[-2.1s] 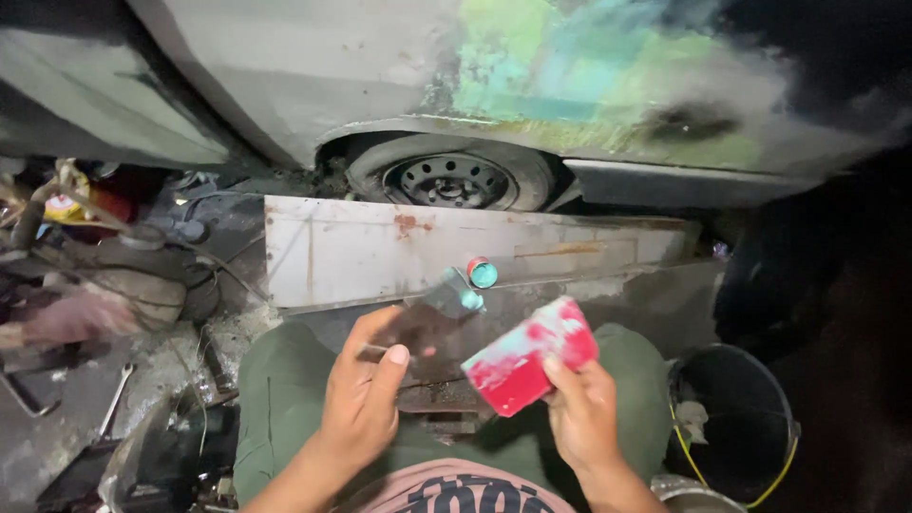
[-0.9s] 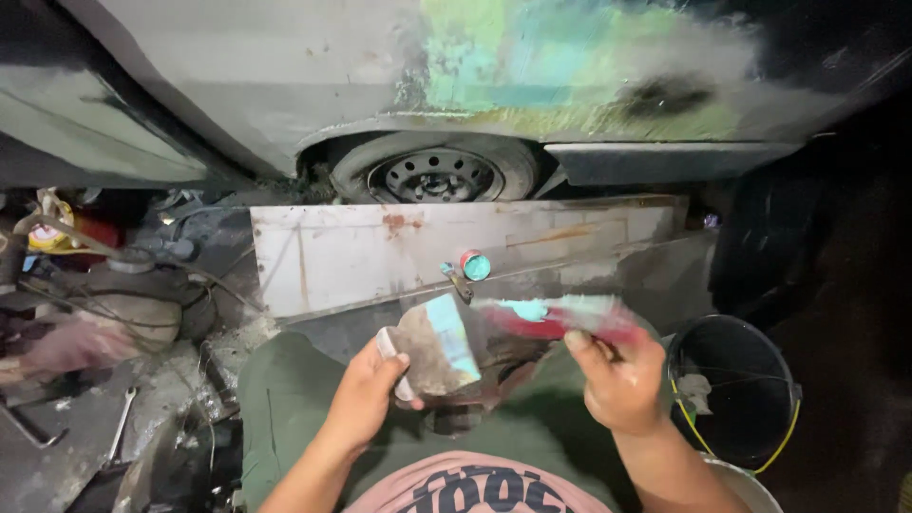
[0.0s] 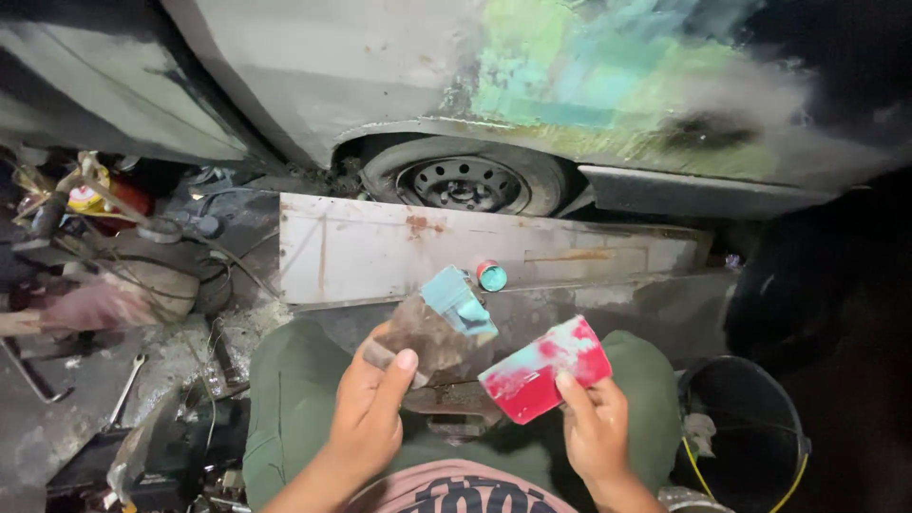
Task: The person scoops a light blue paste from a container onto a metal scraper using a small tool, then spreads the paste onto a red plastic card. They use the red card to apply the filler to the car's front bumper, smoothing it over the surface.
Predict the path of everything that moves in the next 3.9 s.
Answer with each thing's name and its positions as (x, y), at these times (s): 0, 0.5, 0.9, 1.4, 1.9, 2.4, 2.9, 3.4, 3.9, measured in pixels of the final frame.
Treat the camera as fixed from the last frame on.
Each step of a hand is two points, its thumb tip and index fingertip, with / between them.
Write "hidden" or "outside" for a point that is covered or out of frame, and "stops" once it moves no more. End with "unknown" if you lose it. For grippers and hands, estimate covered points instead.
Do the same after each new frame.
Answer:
metal scraper: (432, 328) (471, 365) (478, 350) (449, 364) (450, 348) (464, 321) (476, 324) (465, 353) (460, 377)
red plastic card: (546, 370) (515, 360) (517, 350) (545, 341) (534, 368) (502, 341) (511, 332) (553, 342) (544, 391)
left hand: (404, 357)/(413, 320) (449, 388)/(478, 351) (445, 404)/(470, 349) (421, 362)/(435, 344) (425, 342)/(433, 314) (444, 341)/(460, 307) (434, 366)/(475, 323) (438, 343)/(454, 327) (432, 367)/(456, 342)
right hand: (564, 376)/(557, 366) (534, 359)/(528, 351) (533, 346)/(519, 331) (585, 371)/(560, 342) (551, 390)/(526, 369) (522, 343)/(516, 336) (527, 331)/(516, 314) (589, 397)/(543, 336) (560, 416)/(537, 399)

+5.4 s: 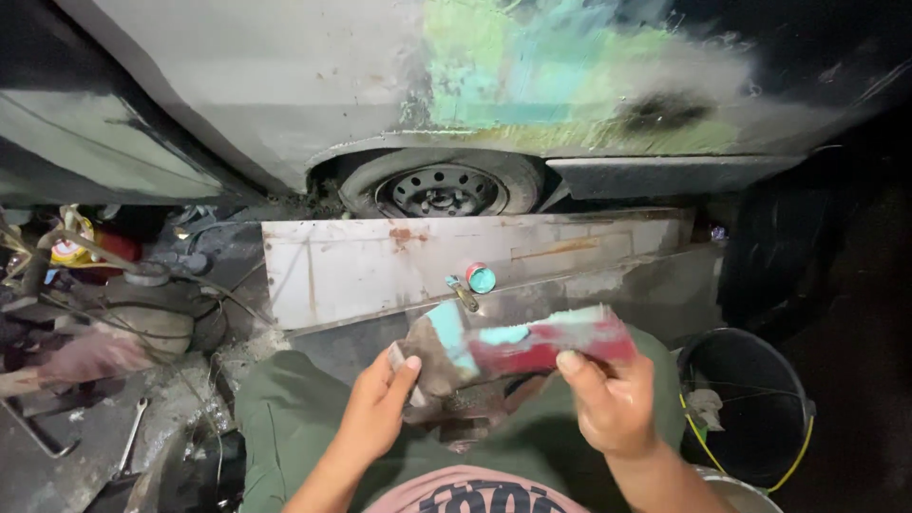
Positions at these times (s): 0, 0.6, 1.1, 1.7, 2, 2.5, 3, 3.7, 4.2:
metal scraper: (436, 353) (452, 394) (440, 359) (457, 361) (449, 364) (411, 347) (450, 349) (449, 350) (419, 365)
red plastic card: (551, 342) (535, 398) (498, 359) (538, 337) (557, 368) (530, 393) (508, 354) (493, 354) (528, 341)
left hand: (413, 362)/(423, 364) (417, 389)/(436, 367) (405, 398)/(439, 349) (424, 396)/(447, 360) (419, 360)/(435, 346) (377, 352)/(393, 328) (430, 375)/(449, 343) (394, 404)/(447, 350) (404, 378)/(397, 399)
right hand: (565, 356)/(551, 327) (552, 415)/(530, 405) (513, 360)/(506, 357) (561, 340)/(546, 329) (605, 420)/(547, 358) (548, 429)/(525, 392) (526, 354)/(516, 342) (510, 349)/(496, 331) (549, 345)/(533, 340)

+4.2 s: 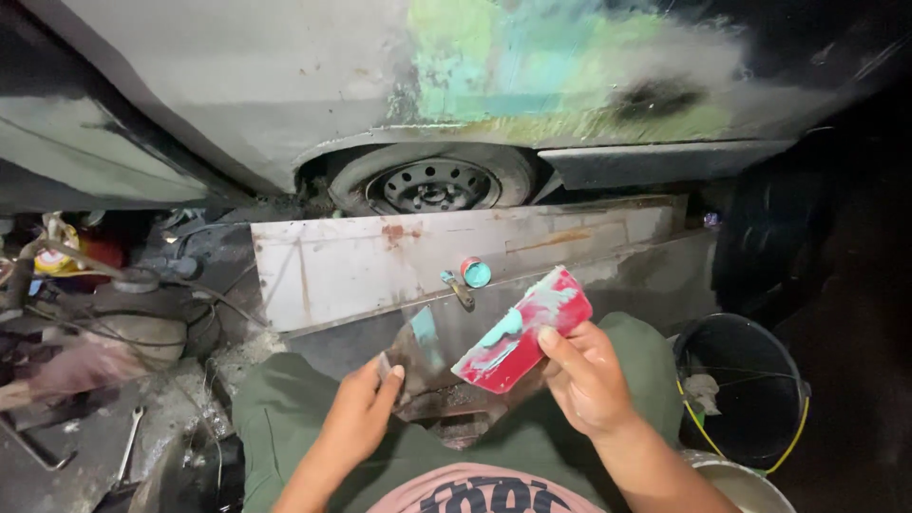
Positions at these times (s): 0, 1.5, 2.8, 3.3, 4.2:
metal scraper: (415, 356) (458, 334) (406, 312) (439, 314) (447, 340)
red plastic card: (523, 329) (500, 332) (505, 333) (487, 313) (533, 348)
left hand: (400, 370)/(393, 391) (421, 401)/(450, 334) (382, 342)/(380, 316) (407, 367)/(434, 312) (414, 342)/(425, 321)
right hand: (544, 332)/(529, 328) (515, 325)/(505, 319) (518, 335)/(509, 328) (502, 308)/(494, 303) (557, 376)/(528, 350)

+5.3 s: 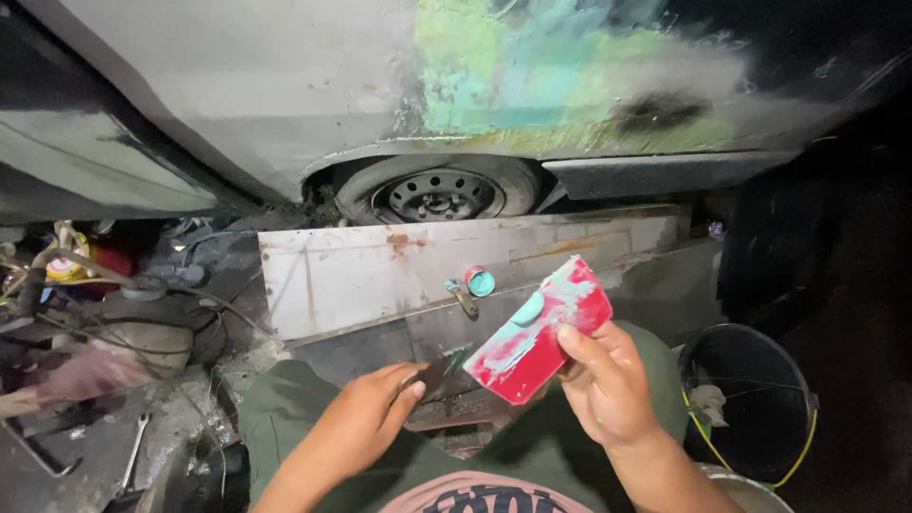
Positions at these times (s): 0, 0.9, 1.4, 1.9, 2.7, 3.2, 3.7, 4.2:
metal scraper: (436, 376) (445, 374) (440, 363) (435, 342) (431, 302) (426, 251) (436, 137) (433, 133)
red plastic card: (537, 331) (512, 361) (510, 344) (508, 350) (496, 307) (555, 231) (553, 146) (552, 126)
left hand: (419, 387)/(430, 373) (433, 372)/(448, 351) (410, 370)/(421, 339) (422, 367)/(436, 337) (414, 338)/(434, 312) (411, 262)/(411, 248) (422, 140)/(418, 136) (425, 135)/(421, 146)
right hand: (569, 333)/(551, 327) (531, 382)/(501, 361) (523, 357)/(507, 340) (526, 345)/(525, 348) (508, 297)/(503, 295) (556, 236)/(558, 235) (562, 144)/(571, 140) (557, 121)/(570, 122)

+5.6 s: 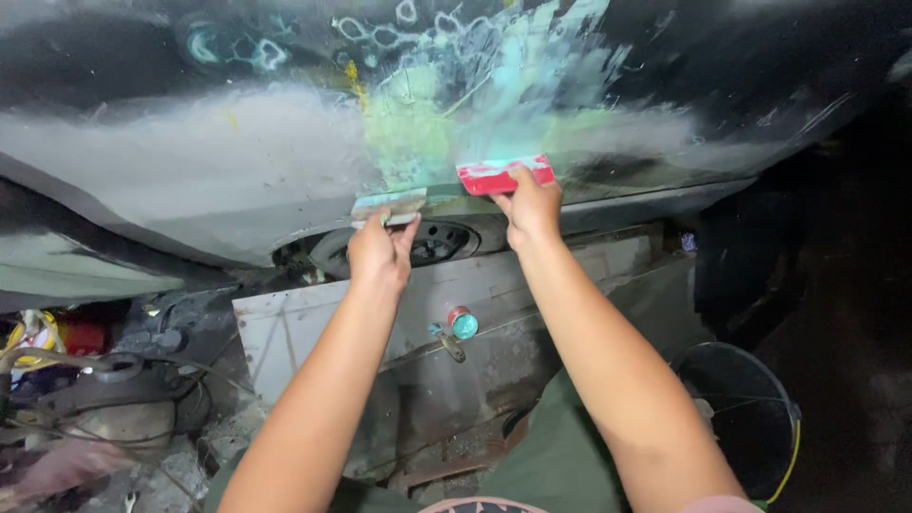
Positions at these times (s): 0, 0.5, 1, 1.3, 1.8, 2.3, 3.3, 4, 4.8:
metal scraper: (389, 208) (364, 189) (381, 216) (393, 184) (379, 209) (401, 201) (411, 235) (401, 230) (396, 233)
red plastic card: (506, 175) (589, 92) (515, 185) (525, 143) (560, 172) (524, 168) (567, 186) (623, 132) (640, 95)
left hand: (385, 209)/(383, 214) (361, 196)/(361, 194) (380, 218)/(376, 221) (373, 178)/(380, 181) (371, 221)/(366, 217) (383, 201)/(386, 204) (411, 245)/(408, 245) (398, 240)/(397, 240) (397, 241)/(392, 242)
right hand: (510, 169)/(525, 162) (603, 86)/(608, 71) (519, 177)/(535, 172) (532, 135)/(548, 134) (567, 165)/(586, 152) (528, 160)/(546, 154) (572, 177)/(582, 174) (635, 127)/(644, 114) (649, 87)/(667, 78)

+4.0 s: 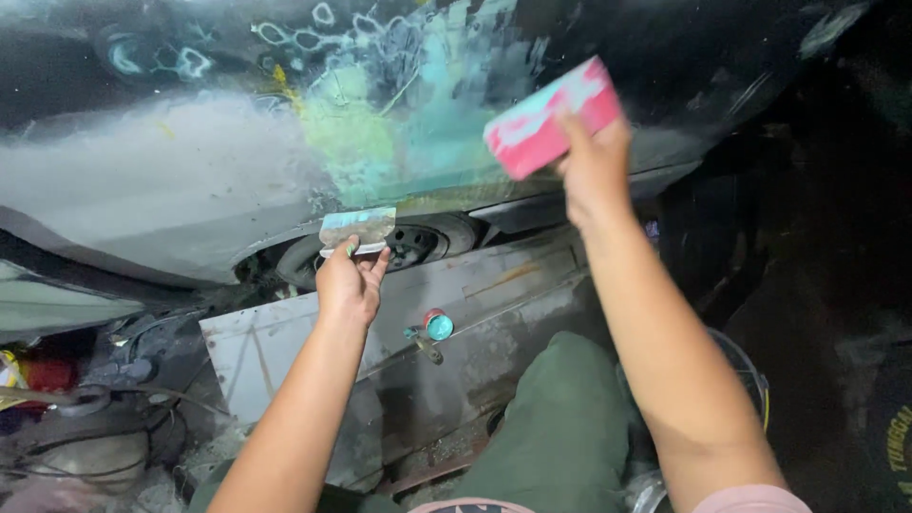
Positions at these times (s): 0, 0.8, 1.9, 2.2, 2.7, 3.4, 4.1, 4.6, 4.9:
metal scraper: (358, 231) (354, 234) (370, 270) (358, 270) (355, 267) (326, 236) (367, 245) (364, 274) (358, 281)
red plastic card: (553, 118) (567, 83) (539, 179) (503, 179) (536, 89) (449, 196) (535, 111) (500, 150) (489, 218)
left hand: (355, 241)/(354, 241) (354, 241)/(351, 245) (367, 280)/(364, 279) (357, 282)/(353, 281) (352, 278)/(351, 277) (329, 242)/(326, 245) (362, 255)/(365, 249) (363, 283)/(360, 282) (358, 292)/(356, 289)
right hand: (563, 112)/(571, 99) (573, 75)/(589, 65) (547, 173)/(556, 160) (509, 175)/(510, 177) (550, 85)/(559, 70) (455, 189)/(467, 189) (540, 120)/(554, 102) (497, 156)/(480, 147) (496, 226)/(490, 217)

